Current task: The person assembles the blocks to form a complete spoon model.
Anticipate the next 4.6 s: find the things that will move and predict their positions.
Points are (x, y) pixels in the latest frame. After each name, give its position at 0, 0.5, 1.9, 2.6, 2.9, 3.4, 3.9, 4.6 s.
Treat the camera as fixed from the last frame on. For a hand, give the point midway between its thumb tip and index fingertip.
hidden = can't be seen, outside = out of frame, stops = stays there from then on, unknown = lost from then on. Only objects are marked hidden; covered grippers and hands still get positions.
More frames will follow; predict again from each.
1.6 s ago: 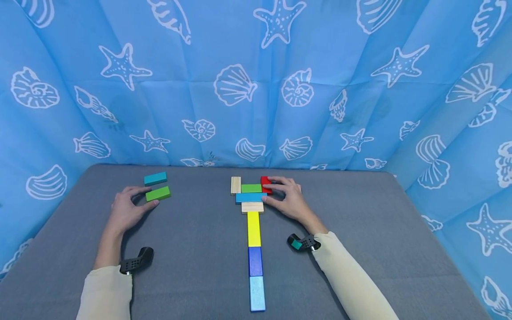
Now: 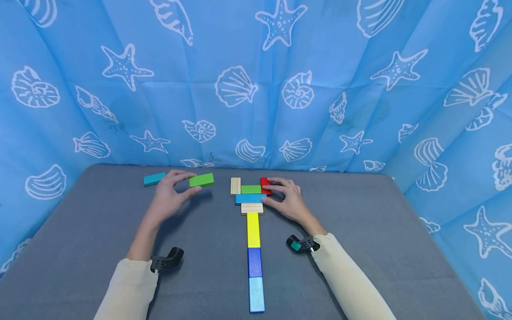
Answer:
green block: (202, 180) (227, 179) (250, 178) stops
left hand: (202, 182) (228, 179) (253, 177) (254, 178) (253, 178) (253, 179) (252, 179) (227, 176)

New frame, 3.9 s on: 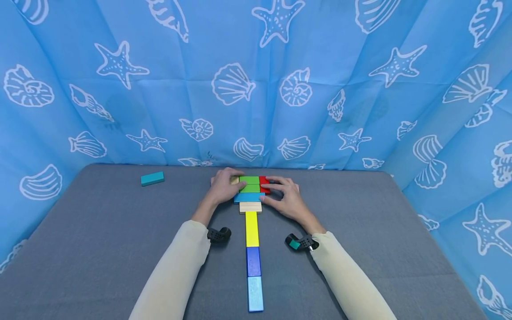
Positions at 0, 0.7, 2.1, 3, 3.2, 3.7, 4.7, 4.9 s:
teal block: (152, 179) (152, 179) (152, 179) (152, 179) (152, 179) (157, 181) (163, 172) (170, 169)
left hand: (250, 177) (226, 175) (159, 173) (152, 181) (154, 181) (154, 183) (162, 173) (169, 170)

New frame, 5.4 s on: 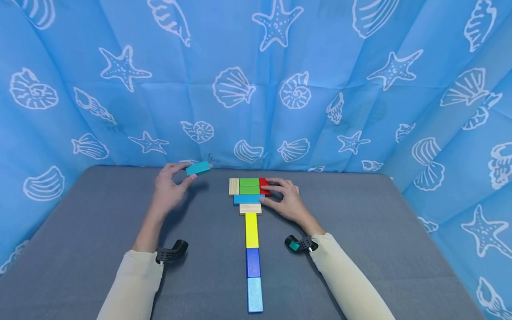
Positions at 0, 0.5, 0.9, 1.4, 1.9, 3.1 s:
teal block: (198, 168) (220, 170) (237, 167) (248, 170) (249, 173) (249, 174)
left hand: (198, 170) (220, 170) (238, 167) (250, 168) stops

